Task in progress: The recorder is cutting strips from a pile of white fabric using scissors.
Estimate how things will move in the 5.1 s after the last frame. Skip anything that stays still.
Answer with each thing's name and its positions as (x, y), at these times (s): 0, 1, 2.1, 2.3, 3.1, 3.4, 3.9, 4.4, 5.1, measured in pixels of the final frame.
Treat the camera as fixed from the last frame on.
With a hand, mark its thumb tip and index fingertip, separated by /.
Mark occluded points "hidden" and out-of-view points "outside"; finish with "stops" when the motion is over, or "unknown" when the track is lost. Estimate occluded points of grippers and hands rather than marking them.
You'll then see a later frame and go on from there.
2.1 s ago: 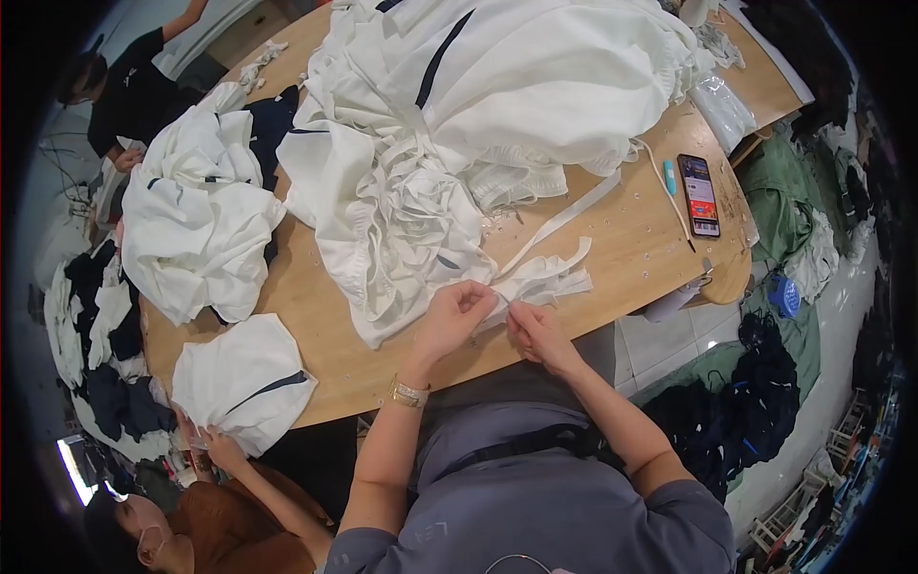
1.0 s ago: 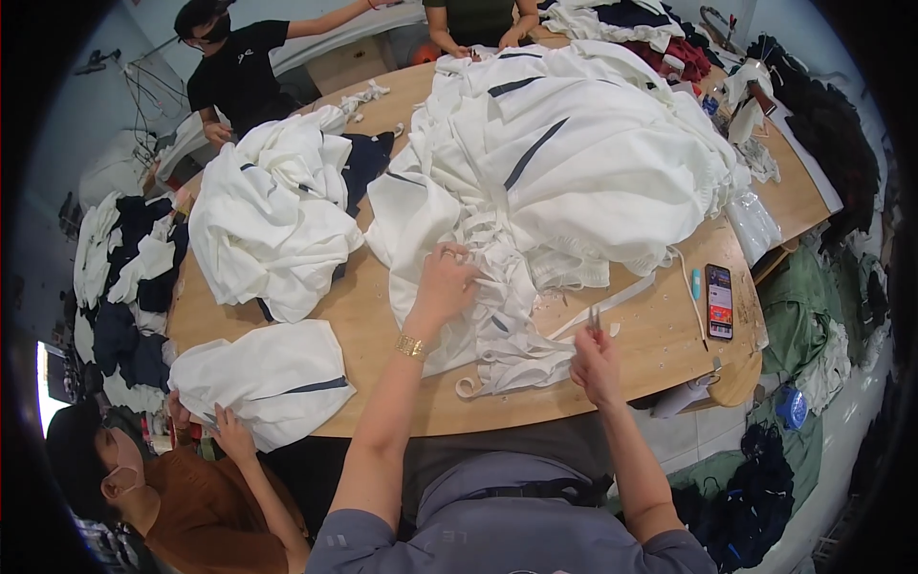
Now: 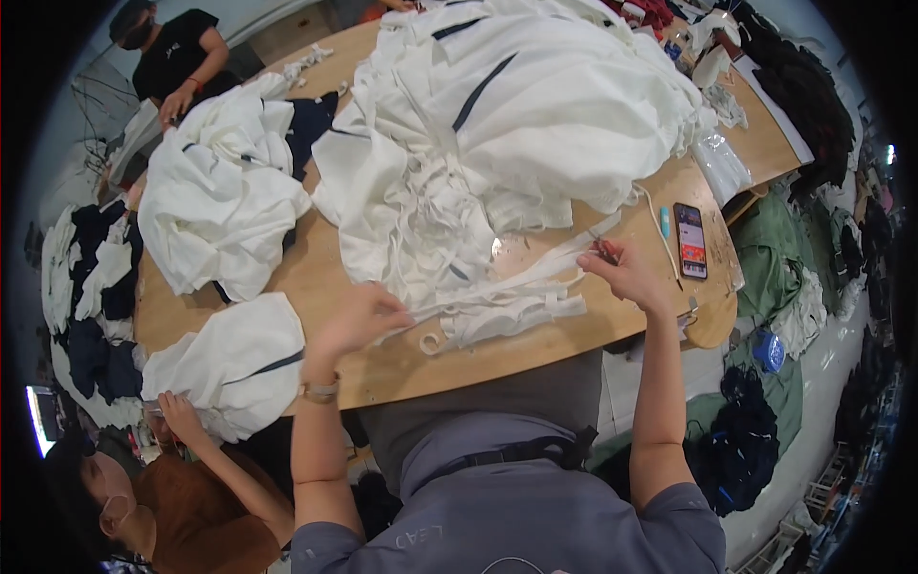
small thread scissors: (602, 251) (508, 332) (632, 297) (630, 294) (539, 155) (477, 75) (679, 62) (584, 212) (617, 272)
long white fabric strip: hidden hidden hidden (396, 218) (406, 152) (387, 108) (409, 50) (483, 277) (487, 298)
left hand: (409, 324)/(402, 314) (480, 305)/(476, 309) (481, 242)/(476, 236) (407, 231)/(397, 234) (397, 146)/(393, 154) (371, 112)/(364, 112) (179, 129)/(180, 129) (433, 261)/(423, 217) (485, 307)/(477, 313)
right hand: (581, 257)/(590, 270) (518, 322)/(506, 353) (650, 290)/(621, 296) (649, 289)/(620, 296) (475, 166)/(516, 181) (407, 112)/(467, 122) (639, 68)/(668, 90) (560, 232)/(578, 229) (596, 268)/(610, 281)

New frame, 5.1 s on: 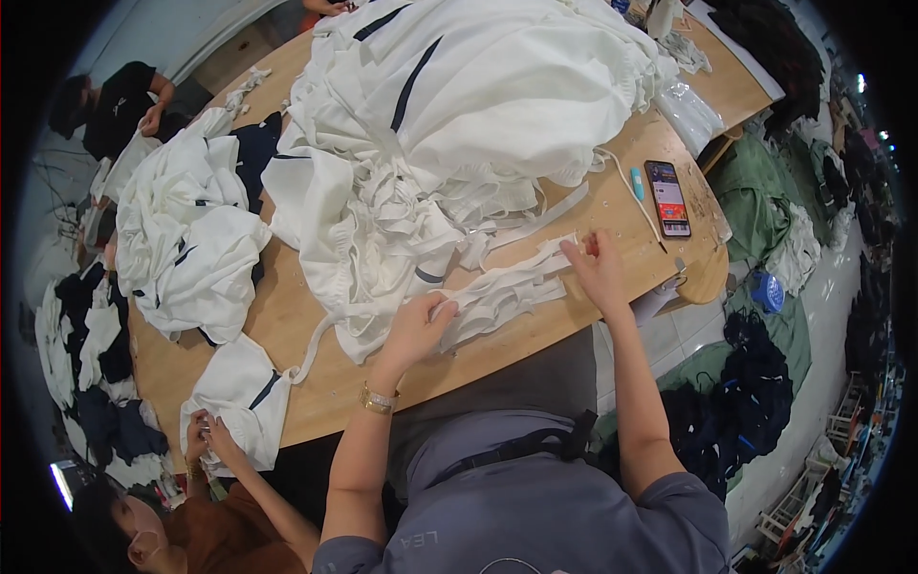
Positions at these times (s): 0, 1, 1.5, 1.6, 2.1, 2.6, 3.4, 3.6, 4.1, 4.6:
small thread scissors: (590, 245) (466, 336) (471, 327) (475, 325) (608, 233) (590, 264) (465, 325) (481, 324) (458, 333) (461, 335)
long white fabric strip: (456, 297) (448, 321) (455, 320) (460, 321) (437, 310) (446, 299) (453, 311) (446, 308) (449, 325) (452, 329)
left hand: (456, 307)/(450, 314) (450, 324)/(448, 330) (454, 329)/(451, 334) (457, 331)/(455, 333) (425, 315)/(429, 323) (441, 310)/(435, 321) (447, 315)/(449, 319) (443, 321)/(448, 322) (447, 326)/(445, 327) (449, 333)/(447, 334)
right hand: (566, 245)/(583, 256) (470, 324)/(476, 357) (473, 322)/(480, 351) (478, 316)/(479, 344) (589, 239)/(588, 251) (575, 258)/(571, 274) (471, 317)/(466, 347) (483, 308)/(475, 336) (464, 326)/(465, 351) (463, 326)/(472, 353)

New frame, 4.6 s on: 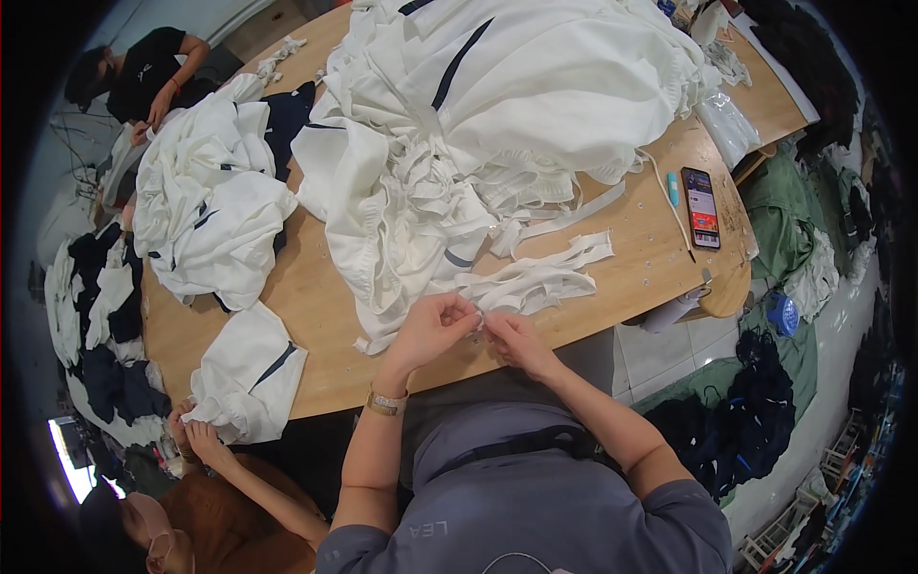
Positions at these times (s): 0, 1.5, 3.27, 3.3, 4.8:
small thread scissors: (486, 321) (622, 260) (643, 108) (652, 122) (551, 233)
long white fabric strip: hidden hidden (321, 123) (332, 142) (517, 265)
left hand: (474, 318)/(472, 319) (563, 250)/(559, 233) (98, 207)/(105, 198) (108, 227)/(114, 220) (527, 288)/(532, 259)
right hand: (489, 313)/(495, 341) (638, 247)/(607, 262) (596, 129)/(636, 134) (615, 143)/(652, 148) (527, 272)/(564, 255)

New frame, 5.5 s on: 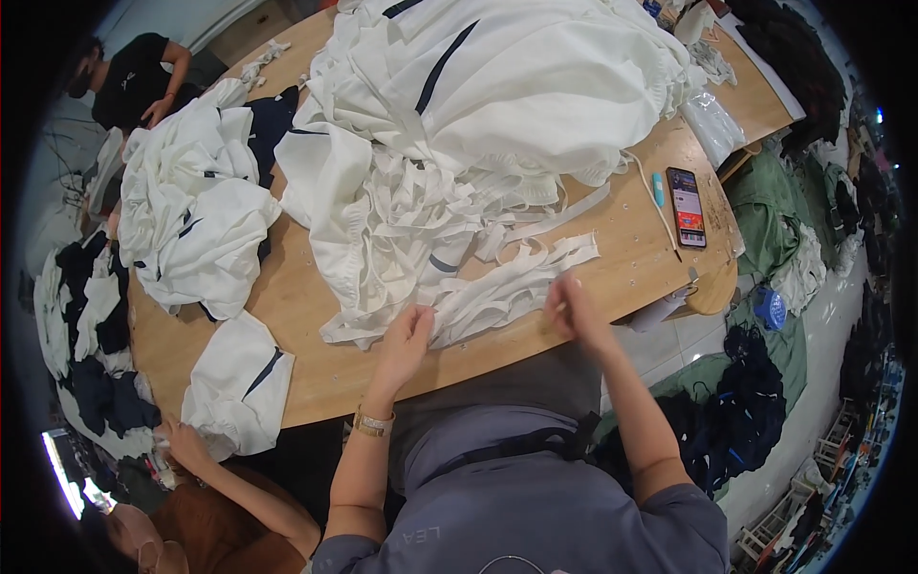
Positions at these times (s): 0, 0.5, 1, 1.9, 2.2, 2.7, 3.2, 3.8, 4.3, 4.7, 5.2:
small thread scissors: (559, 291) (477, 331) (472, 326) (496, 304) (624, 232) (509, 329) (472, 329) (479, 323) (622, 231) (617, 252) (476, 318)
long white fabric strip: (445, 301) (448, 316) (456, 321) (460, 328) (464, 299) (452, 304) (459, 318) (465, 319) (464, 302) (468, 293) (464, 304)
left hand: (432, 316)/(434, 320) (448, 315)/(452, 320) (453, 316)/(459, 319) (473, 324)/(469, 326) (440, 309)/(446, 324) (449, 308)/(447, 314) (460, 319)/(455, 323) (469, 327)/(467, 332) (441, 318)/(446, 325) (457, 306)/(453, 314) (461, 310)/(457, 314)
right hand: (561, 276)/(554, 305) (481, 319)/(479, 349) (475, 314)/(479, 344) (481, 310)/(485, 324) (606, 231)/(603, 243) (511, 314)/(507, 342) (479, 322)/(476, 351) (484, 317)/(485, 343) (604, 231)/(606, 248) (615, 243)/(599, 258) (486, 310)/(481, 343)

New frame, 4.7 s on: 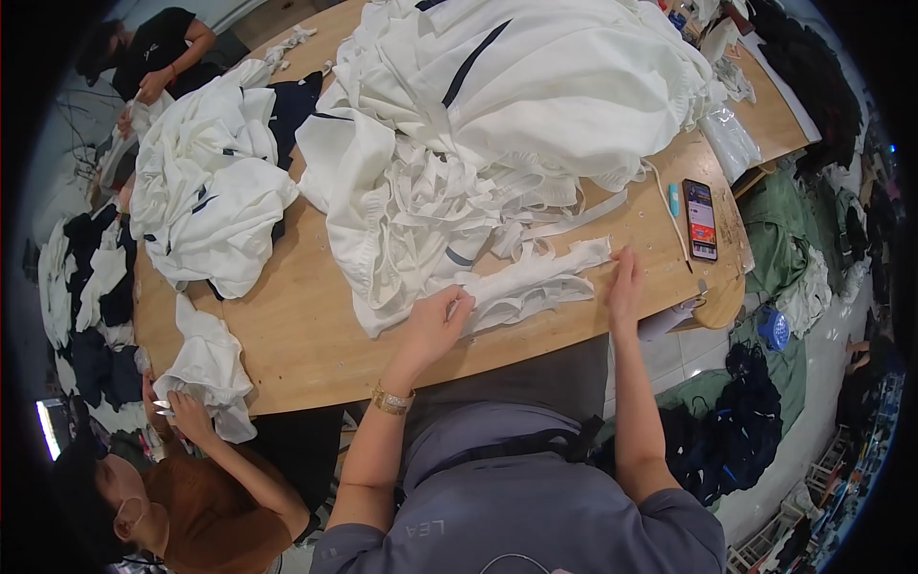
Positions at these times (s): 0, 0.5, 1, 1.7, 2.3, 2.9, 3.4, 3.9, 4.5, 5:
small thread scissors: (630, 258) (487, 314) (487, 313) (490, 307) (658, 254) (636, 256) (599, 263) (521, 294) (513, 292) (566, 272)
long white fabric strip: (480, 288) (476, 299) (479, 303) (481, 301) (529, 277) (498, 285) (530, 267) (515, 275) (509, 283) hidden
left hand: (469, 301)/(464, 308) (472, 304)/(468, 308) (476, 307)/(474, 311) (477, 310)/(475, 314) (453, 303)/(450, 308) (419, 284)/(430, 303) (504, 278)/(496, 266) (506, 280)/(500, 273) (505, 290)/(504, 289) (457, 234)/(451, 224)
right hand: (628, 249)/(612, 263) (497, 306)/(490, 339) (496, 305)/(494, 336) (496, 300)/(498, 330) (641, 241)/(640, 253) (620, 248)/(617, 255) (596, 262)/(582, 271) (528, 286)/(512, 310) (519, 287)/(518, 313) (568, 267)/(554, 288)

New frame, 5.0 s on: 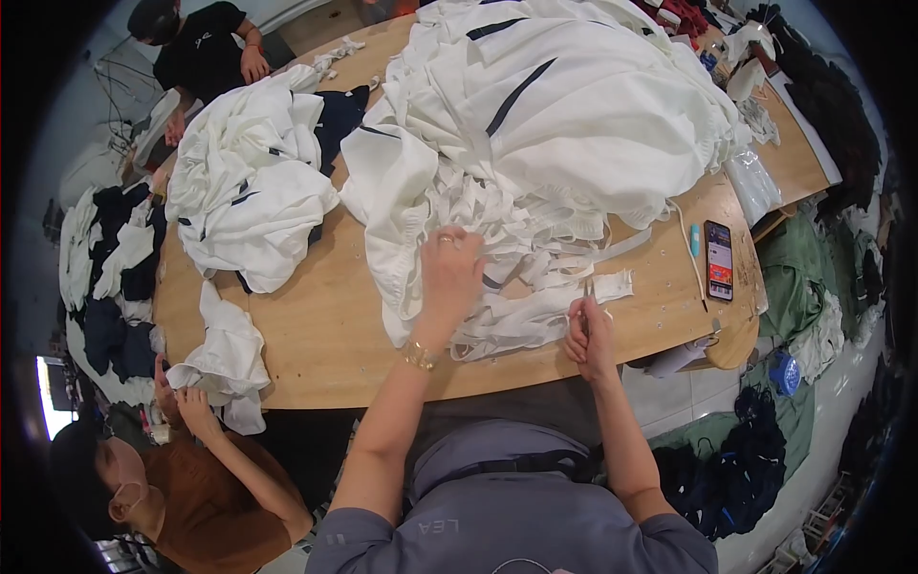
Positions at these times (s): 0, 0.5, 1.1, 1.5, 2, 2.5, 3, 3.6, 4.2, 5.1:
small thread scissors: (587, 301) (531, 214) (638, 228) (617, 275) (630, 284) (513, 349) (503, 336) (529, 319) (699, 288) (506, 332)
white fabric strip: hidden (501, 208) (488, 264) (568, 288) (547, 298) (501, 316) (493, 326) (493, 336) (569, 302) (499, 318)
left hand: (487, 257)/(482, 247) (493, 218)/(485, 216) (364, 297)/(356, 275) (553, 299)/(559, 308) (489, 313)/(481, 321) (487, 322)/(485, 328) (496, 326)/(493, 332) (509, 339)/(504, 332) (477, 322)/(477, 327) (493, 315)/(489, 316)
right hand: (589, 297)/(574, 316) (502, 236)/(503, 237) (609, 241)/(606, 262) (590, 292)/(601, 297) (616, 279)/(613, 289) (516, 335)/(502, 363) (510, 329)/(505, 356) (518, 324)/(515, 340) (687, 279)/(682, 296) (518, 325)/(504, 351)

